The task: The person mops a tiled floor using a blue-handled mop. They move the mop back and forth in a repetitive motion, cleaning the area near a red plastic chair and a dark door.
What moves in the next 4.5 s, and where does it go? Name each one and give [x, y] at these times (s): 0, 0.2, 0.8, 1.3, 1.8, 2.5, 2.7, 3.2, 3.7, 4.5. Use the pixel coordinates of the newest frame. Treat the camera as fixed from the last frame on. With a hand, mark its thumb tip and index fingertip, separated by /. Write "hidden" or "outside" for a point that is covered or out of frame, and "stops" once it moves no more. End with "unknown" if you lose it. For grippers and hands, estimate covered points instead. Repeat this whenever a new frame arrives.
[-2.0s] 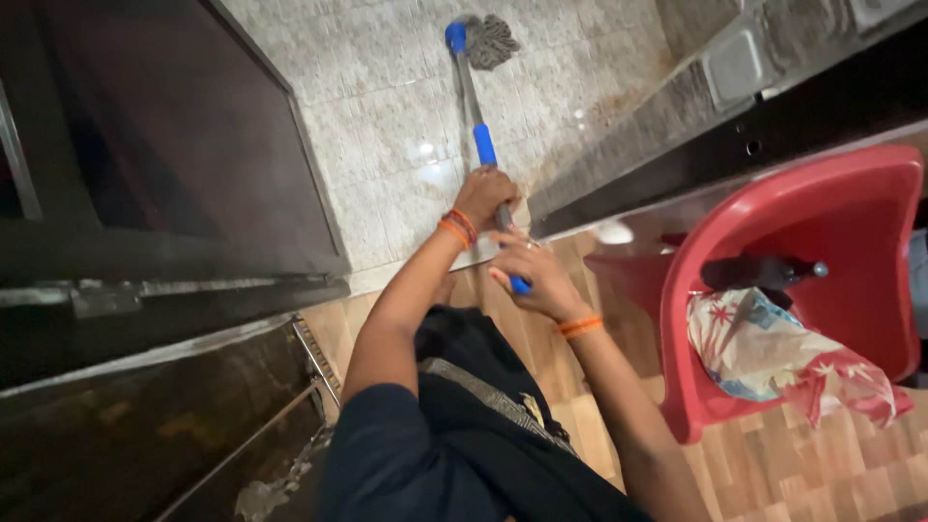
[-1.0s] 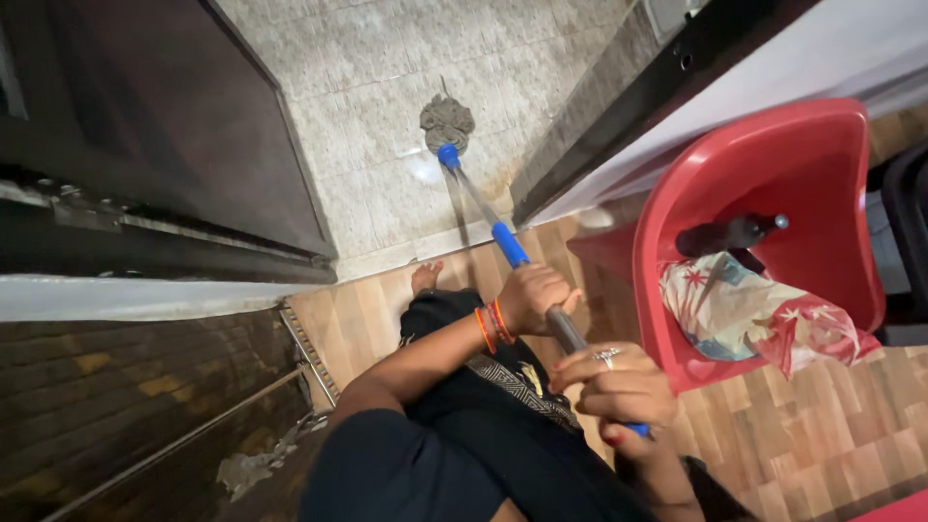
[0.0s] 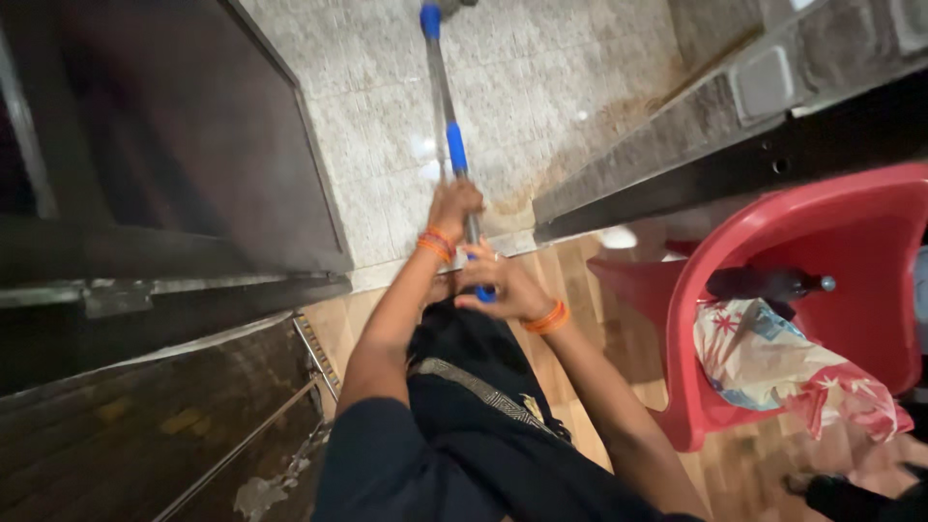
blue-handled string mop: [457, 148] [493, 217] [536, 324] [465, 137] [467, 229] [608, 325] [597, 236] [562, 181] [583, 357] [542, 153]
left hand: [481, 207]/[480, 209] [524, 280]/[516, 276] [595, 355]/[574, 366] [492, 200]/[488, 199] [495, 292]/[489, 291] [668, 393]/[640, 387] [640, 301]/[620, 297] [560, 237]/[563, 238] [628, 407]/[600, 406] [558, 220]/[557, 209]
right hand: [462, 303]/[462, 284] [496, 384]/[505, 378] outside [471, 277]/[479, 272] [470, 400]/[488, 396] outside [645, 404]/[634, 414] [531, 319]/[541, 319] outside [545, 276]/[550, 283]

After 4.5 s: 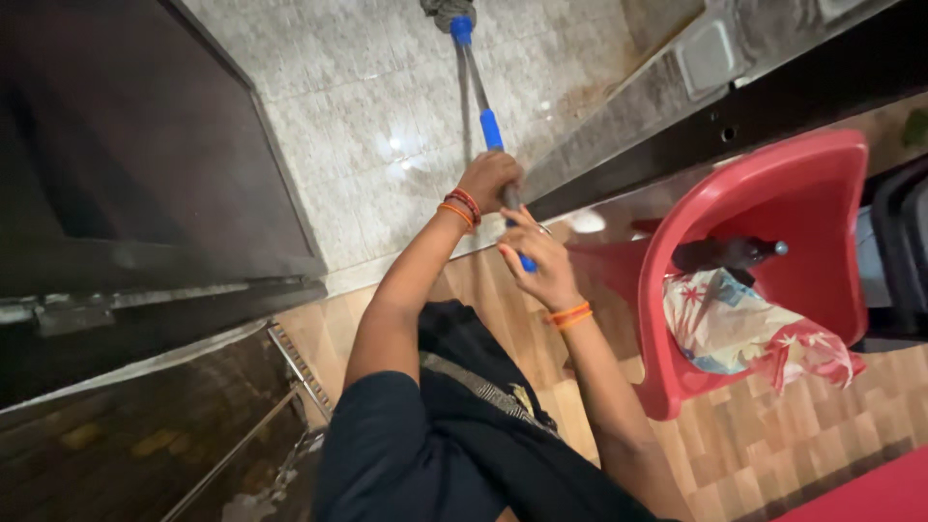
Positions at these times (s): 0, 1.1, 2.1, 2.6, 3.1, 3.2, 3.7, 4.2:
blue-handled string mop: [492, 130] [522, 302] [457, 173] [497, 298] [468, 138] [460, 102] [475, 168] [515, 285]
left hand: [514, 196]/[512, 185] [608, 409]/[577, 405] [518, 266]/[512, 259] [574, 387]/[556, 388] [508, 231]/[504, 225] [491, 196]/[489, 188] [525, 288]/[531, 260] [585, 389]/[580, 376]
right hand: [503, 245]/[508, 251] [606, 514]/[598, 480] [517, 320]/[506, 302] [557, 500]/[562, 485] [478, 268]/[499, 280] [458, 232]/[480, 233] [522, 319]/[535, 317] [598, 458]/[604, 468]

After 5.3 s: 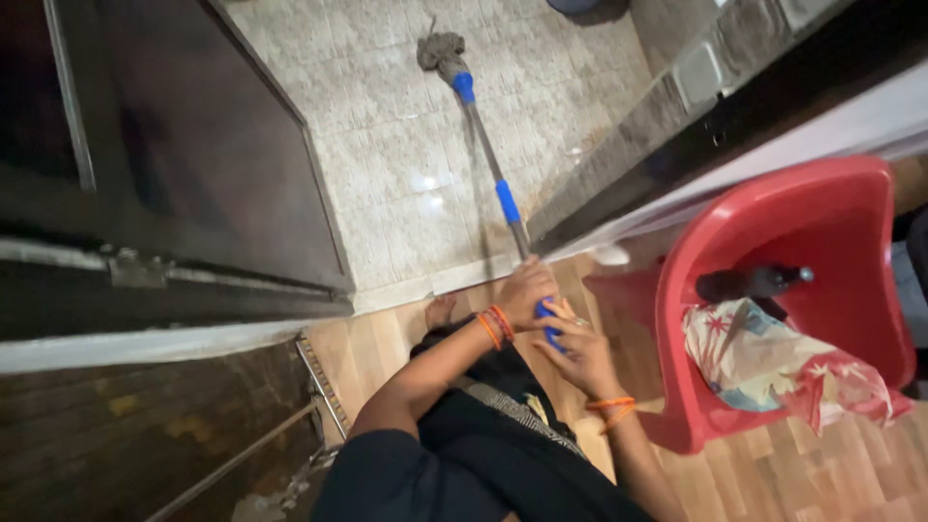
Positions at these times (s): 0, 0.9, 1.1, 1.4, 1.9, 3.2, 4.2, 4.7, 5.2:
blue-handled string mop: [508, 202] [490, 161] [480, 109] [490, 172] [553, 295] [437, 82] [430, 176] [442, 59] [459, 89]
left hand: [558, 319]/[548, 302] [544, 239]/[539, 238] [508, 189]/[508, 175] [515, 257]/[521, 245] [636, 382]/[602, 375] [455, 144]/[457, 138] [461, 216]/[453, 219] [495, 114]/[477, 116] [535, 152]/[511, 164]
right hand: [535, 342]/[552, 348] [513, 269]/[526, 278] [489, 216]/[495, 205] [508, 299]/[517, 284] [605, 472]/[647, 471] [438, 200]/[459, 197] [454, 335]/[489, 312] [464, 159]/[488, 156] [518, 189]/[570, 180]

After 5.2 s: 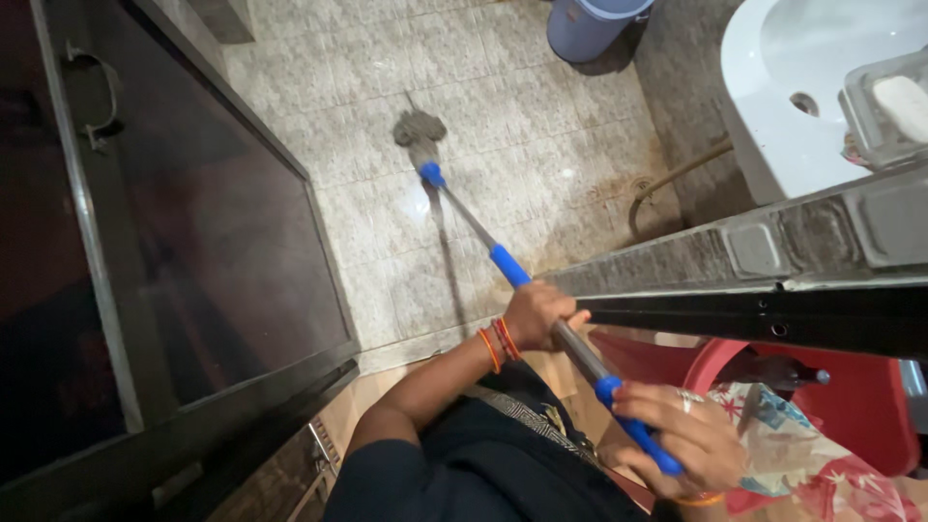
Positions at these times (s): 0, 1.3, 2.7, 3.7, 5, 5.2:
blue-handled string mop: [509, 267] [577, 368] [584, 271] [600, 329] [601, 481] [573, 430]
left hand: [583, 316]/[557, 324] [603, 385]/[583, 382] [580, 303]/[591, 297] [620, 359]/[599, 365] [637, 491]/[616, 493] [607, 441]/[590, 448]
right hand: [599, 444]/[659, 440] outside [579, 414]/[585, 414] [600, 507]/outside outside outside

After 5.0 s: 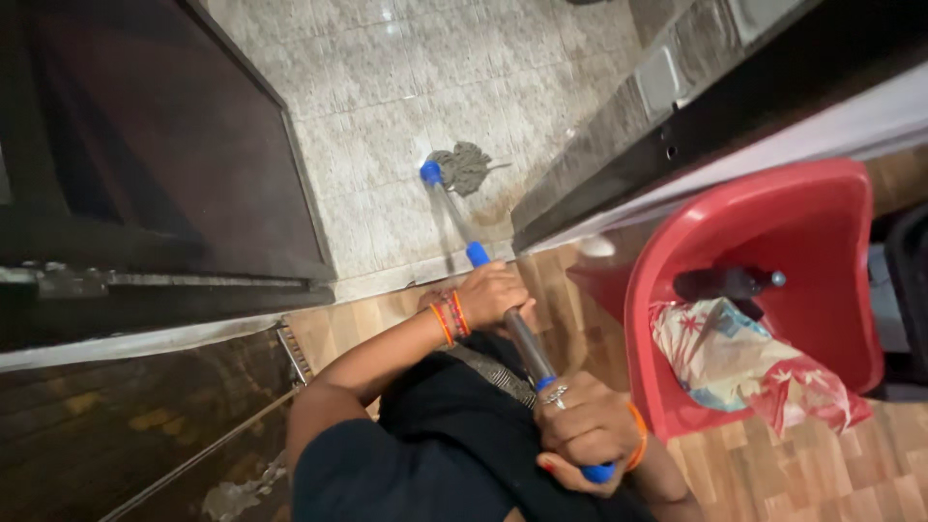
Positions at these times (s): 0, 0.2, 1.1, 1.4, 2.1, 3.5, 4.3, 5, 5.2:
blue-handled string mop: [477, 255] [459, 218] [436, 155] [471, 268] [423, 181] [445, 268] [427, 177] [490, 267] [474, 205]
left hand: [533, 301]/[514, 304] [512, 264]/[496, 270] [467, 207]/[469, 193] [535, 304]/[515, 303] [483, 224]/[470, 226] [511, 290]/[490, 305] [453, 213]/[458, 208] [562, 348]/[538, 350] [532, 262]/[510, 269]
right hand: [540, 447]/[576, 456] [512, 384]/[551, 394] [459, 286]/[464, 286] [539, 469]/[546, 450] [479, 315]/[481, 322] [533, 490]/[534, 471] [447, 306]/[452, 304] [532, 455]/[527, 446] [510, 342]/[494, 345]

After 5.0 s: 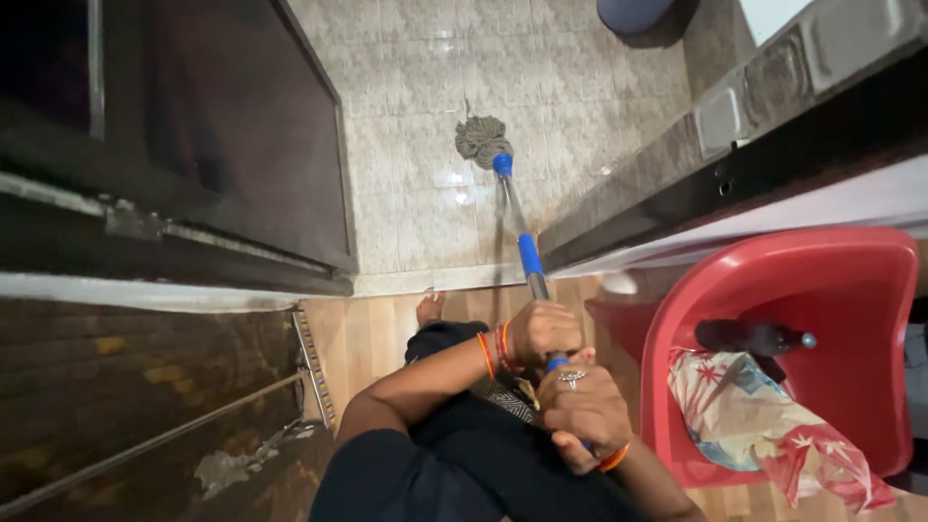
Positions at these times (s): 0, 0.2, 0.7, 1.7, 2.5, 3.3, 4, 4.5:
blue-handled string mop: [529, 255] [520, 197] [509, 114] [487, 247] [469, 133] [510, 276] [500, 110] [553, 256]
left hand: [586, 347]/[562, 346] [565, 263]/[543, 266] [523, 166]/[523, 169] [547, 305]/[518, 311] [503, 198]/[493, 190] [573, 343]/[546, 348] [519, 186]/[517, 172] [612, 332]/[581, 333]
right hand: [555, 430]/[548, 424] [545, 322]/[526, 327] [490, 210]/[491, 200] [535, 414]/[522, 413] [489, 273]/[493, 240] [519, 450]/[513, 435] [490, 213]/[490, 205] [578, 416]/[572, 390]

